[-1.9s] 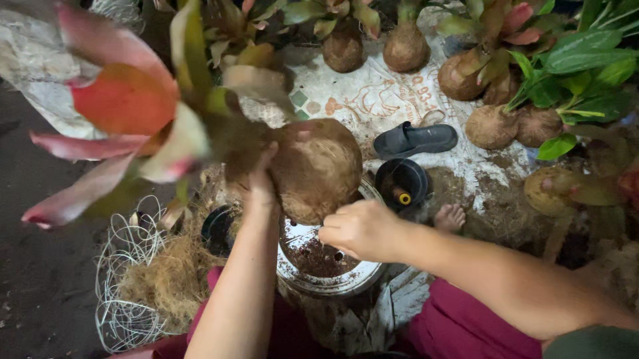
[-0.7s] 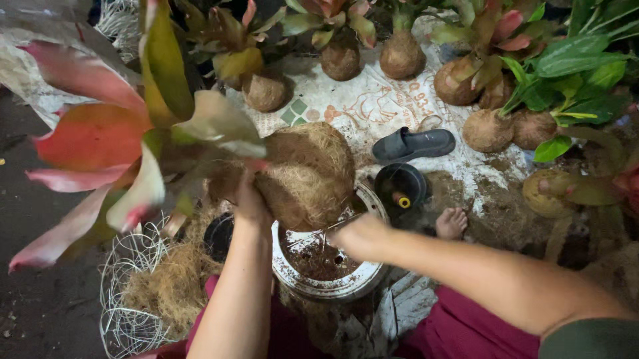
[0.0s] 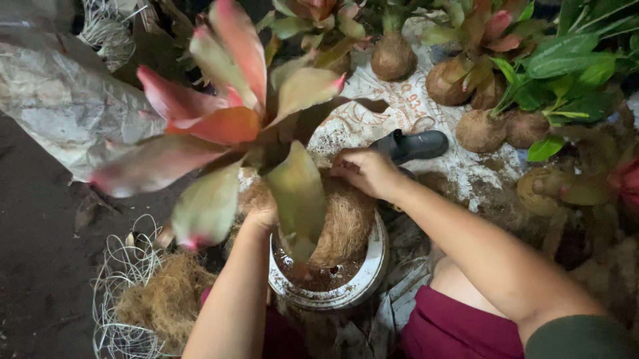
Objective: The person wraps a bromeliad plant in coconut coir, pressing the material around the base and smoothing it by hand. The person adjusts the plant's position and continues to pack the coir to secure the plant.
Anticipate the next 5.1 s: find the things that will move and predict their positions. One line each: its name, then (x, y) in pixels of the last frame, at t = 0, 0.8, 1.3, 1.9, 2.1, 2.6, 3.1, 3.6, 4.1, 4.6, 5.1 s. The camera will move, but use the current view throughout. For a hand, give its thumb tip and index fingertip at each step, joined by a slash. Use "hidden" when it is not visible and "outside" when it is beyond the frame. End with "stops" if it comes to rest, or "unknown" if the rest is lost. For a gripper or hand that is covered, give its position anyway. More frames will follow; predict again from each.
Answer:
bromeliad with coir-wrapped root ball: (329, 211) (291, 220) (292, 233) (292, 229) (274, 197) (290, 212) (311, 240) (292, 198) (315, 229) (287, 196) (308, 227)
left hand: (283, 179)/(287, 165) (278, 203)/(281, 191) (292, 208)/(287, 194) (253, 193)/(258, 175) (225, 174)/(239, 173) (258, 178)/(261, 177) (274, 188)/(279, 168) (256, 168)/(254, 168) (289, 190)/(287, 172) (239, 170)/(254, 163) (267, 176)/(277, 168)
right hand: (334, 174)/(339, 171) (308, 187)/(314, 186) (300, 196)/(302, 195) (329, 174)/(317, 168) (343, 212)/(344, 214) (319, 210)/(316, 207) (335, 180)/(321, 172) (334, 258)/(333, 254) (338, 180)/(332, 166) (336, 234)/(328, 234) (336, 201)/(335, 196)

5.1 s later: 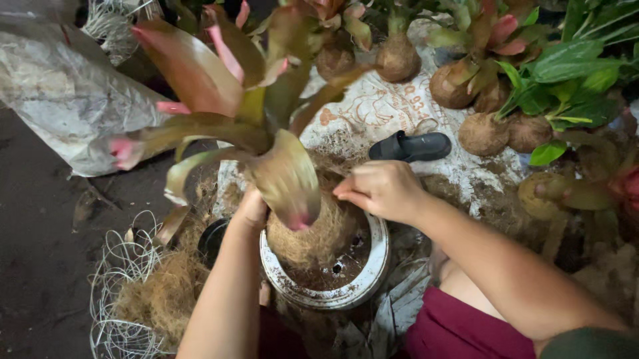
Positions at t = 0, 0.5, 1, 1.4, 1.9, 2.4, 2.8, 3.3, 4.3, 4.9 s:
bromeliad with coir-wrapped root ball: (312, 221) (332, 227) (320, 233) (317, 234) (317, 231) (278, 193) (300, 217) (312, 205) (328, 226) (316, 228)
left hand: (273, 169)/(283, 162) (314, 179)/(322, 174) (315, 191)/(314, 185) (312, 202)/(310, 198) (295, 197)/(293, 184) (231, 169)/(244, 163) (272, 188)/(272, 184) (271, 191)/(263, 164) (295, 197)/(300, 182) (293, 197)/(295, 188)
right hand: (343, 195)/(342, 189) (345, 196)/(349, 193) (319, 208)/(325, 204) (325, 190)/(328, 185) (329, 186)/(325, 180) (327, 247)/(326, 246) (328, 192)/(330, 187) (342, 203)/(338, 191) (342, 187)/(335, 172) (325, 186)/(325, 178)

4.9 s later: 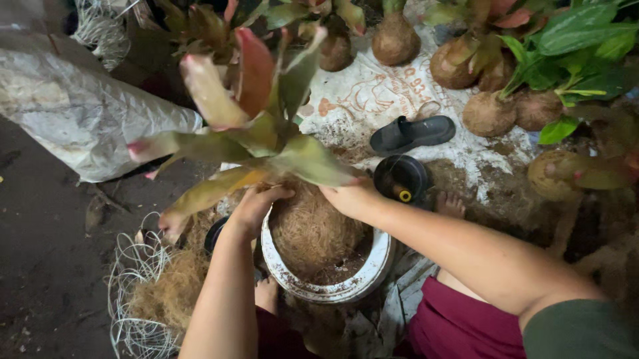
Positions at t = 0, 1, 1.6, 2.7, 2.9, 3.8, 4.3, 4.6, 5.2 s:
bromeliad with coir-wrapped root ball: (313, 221) (312, 231) (320, 229) (308, 224) (311, 227) (297, 218) (278, 199) (280, 192) (289, 203)
left hand: (288, 192)/(290, 181) (278, 210)/(271, 193) (305, 227)/(285, 201) (289, 231)/(283, 210) (298, 229)/(284, 208) (248, 191)/(261, 178) (227, 174)/(248, 168) (226, 168)/(244, 167) (237, 167)/(264, 166)
right hand: (318, 179)/(319, 170) (305, 200)/(298, 181) (330, 197)/(329, 181) (307, 186)/(313, 184) (309, 186)/(305, 175) (322, 210)/(318, 207) (321, 250)/(320, 244) (339, 258)/(342, 256) (342, 233)/(339, 232)

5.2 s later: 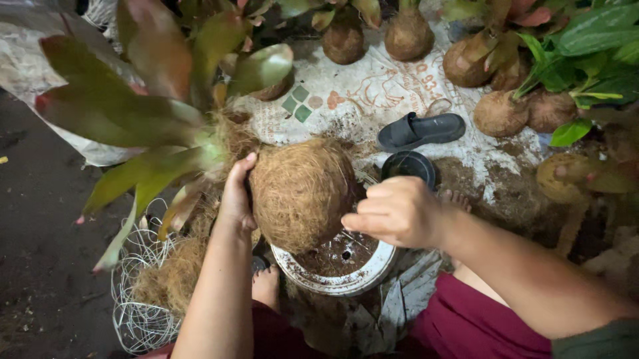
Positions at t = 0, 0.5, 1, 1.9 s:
bromeliad with coir-wrapped root ball: (300, 193) (316, 203) (326, 221) (298, 181)
left hand: (251, 155)/(276, 156) (279, 162)/(299, 166) (297, 190)/(304, 177) (252, 167)/(259, 159)
right hand: (355, 224)/(352, 223) (339, 220)/(338, 216) (330, 172)/(331, 170) (348, 227)/(349, 227)

